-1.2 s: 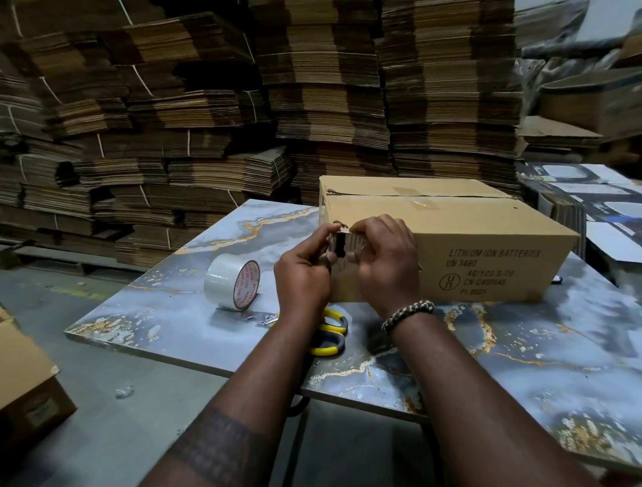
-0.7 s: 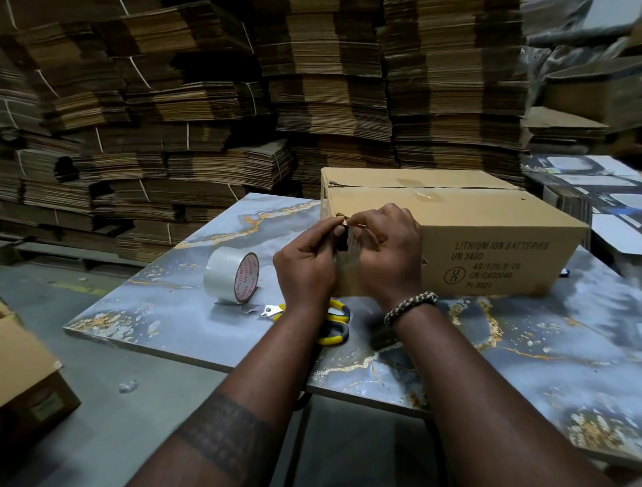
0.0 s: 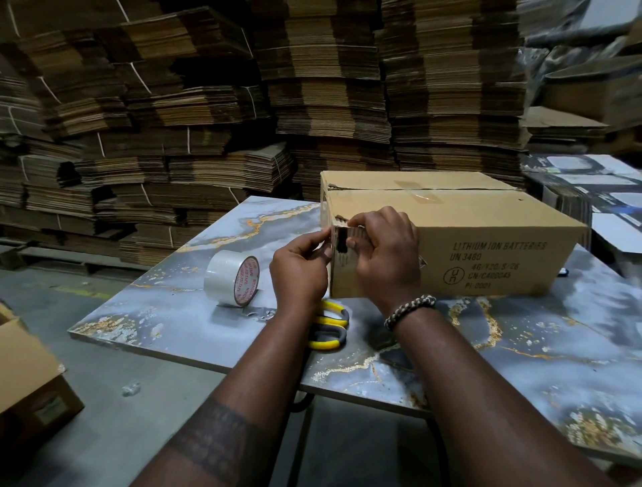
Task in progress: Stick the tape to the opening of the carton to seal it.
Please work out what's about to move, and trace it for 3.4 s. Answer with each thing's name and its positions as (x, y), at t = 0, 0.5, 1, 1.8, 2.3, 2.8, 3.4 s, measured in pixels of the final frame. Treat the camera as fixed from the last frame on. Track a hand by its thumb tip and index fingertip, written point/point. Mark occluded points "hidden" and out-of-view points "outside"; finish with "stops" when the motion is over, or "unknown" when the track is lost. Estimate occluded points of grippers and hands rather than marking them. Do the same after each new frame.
left hand: (332, 249)/(334, 232) (341, 259)/(334, 230) (332, 254)/(332, 232) (333, 232)/(336, 217) (333, 238)/(335, 220) (336, 252)/(341, 221) (332, 268)/(339, 223)
right hand: (358, 238)/(355, 226) (361, 251)/(354, 225) (370, 233)/(356, 229) (361, 230)/(350, 225) (361, 231)/(352, 226) (347, 245)/(356, 229) (356, 257)/(354, 227)

